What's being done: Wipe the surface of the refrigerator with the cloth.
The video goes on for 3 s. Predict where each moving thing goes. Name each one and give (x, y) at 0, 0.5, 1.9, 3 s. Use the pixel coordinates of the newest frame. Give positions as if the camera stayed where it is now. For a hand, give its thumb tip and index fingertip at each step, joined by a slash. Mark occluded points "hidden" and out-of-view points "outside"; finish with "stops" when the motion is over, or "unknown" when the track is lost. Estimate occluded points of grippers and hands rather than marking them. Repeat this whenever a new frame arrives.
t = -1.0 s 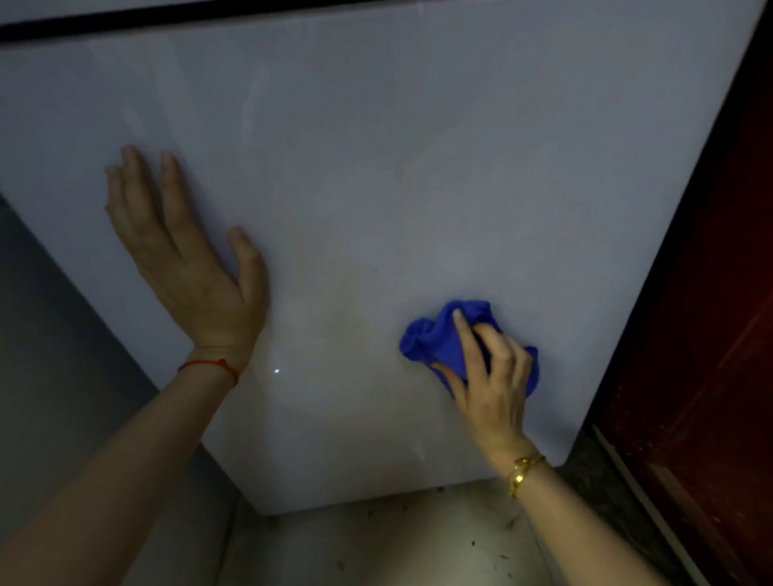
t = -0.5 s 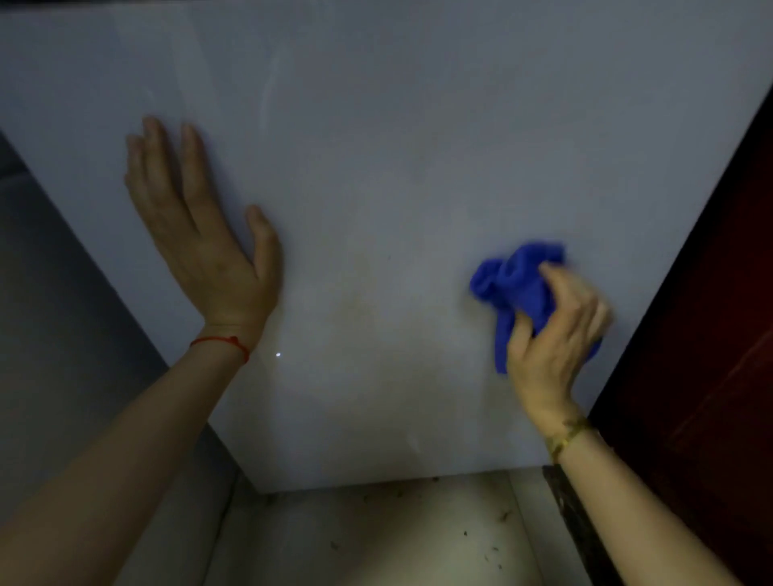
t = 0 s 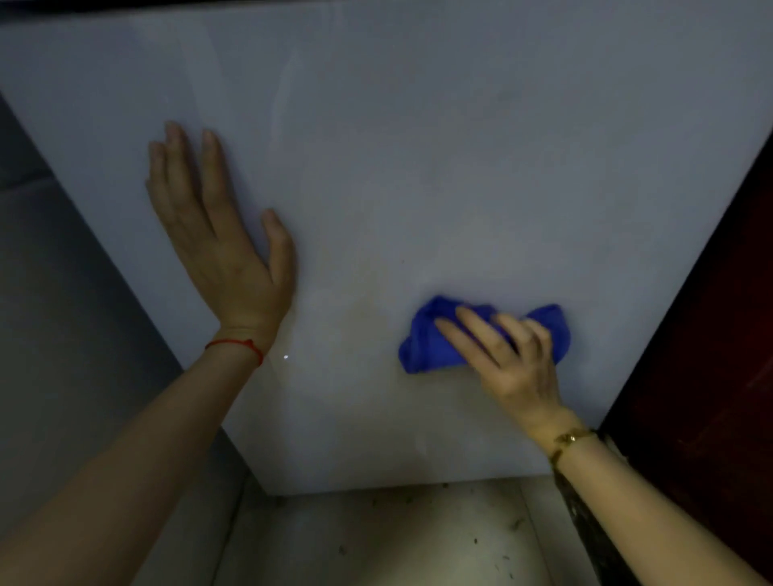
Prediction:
blue cloth: (477, 335) (472, 232) (596, 237) (507, 183)
right hand: (475, 337)/(444, 317) (488, 238)/(471, 201) (594, 243)/(633, 200) (518, 190)/(516, 131)

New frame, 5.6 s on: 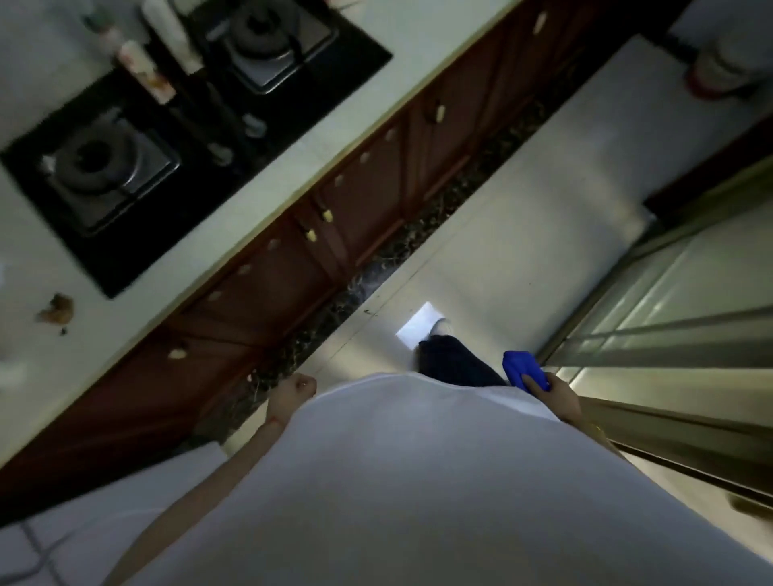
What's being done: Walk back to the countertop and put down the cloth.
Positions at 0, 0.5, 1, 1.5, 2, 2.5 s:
blue cloth: (523, 371) (609, 316) (690, 221) outside outside outside
left hand: (316, 379)/(314, 384) (424, 239)/(419, 246) (545, 113)/(536, 125) (648, 25)/(640, 38) outside outside
right hand: (522, 377)/(534, 386) (614, 310)/(624, 321) (693, 212)/(690, 235) outside outside outside

